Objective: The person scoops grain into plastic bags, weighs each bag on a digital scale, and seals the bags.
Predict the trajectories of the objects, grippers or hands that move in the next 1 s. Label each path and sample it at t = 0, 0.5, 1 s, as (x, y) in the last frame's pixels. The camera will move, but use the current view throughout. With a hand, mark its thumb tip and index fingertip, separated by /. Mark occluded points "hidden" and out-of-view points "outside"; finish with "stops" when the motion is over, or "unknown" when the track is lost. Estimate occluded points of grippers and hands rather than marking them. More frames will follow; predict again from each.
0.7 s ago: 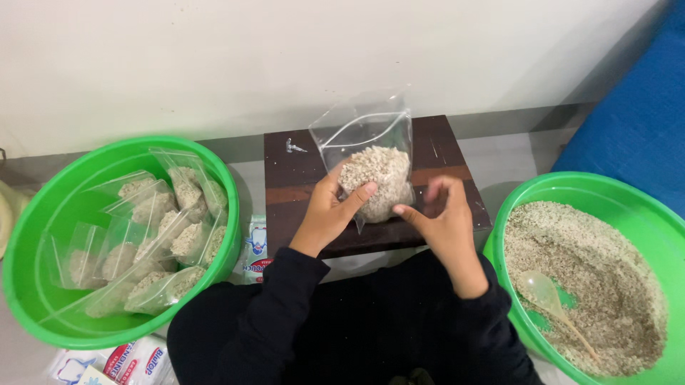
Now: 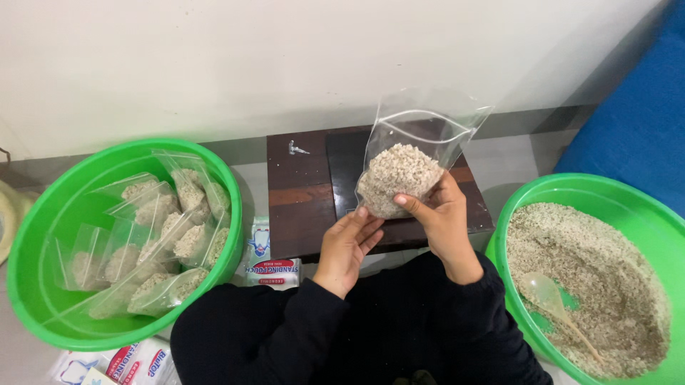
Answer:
clear zip bag of grain: (409, 163) (414, 171) (398, 173)
left hand: (365, 209)/(371, 211) (343, 201)/(352, 203) (345, 197)/(350, 198)
right hand: (398, 196)/(417, 165) (400, 203)/(419, 176) (387, 206)/(404, 176)

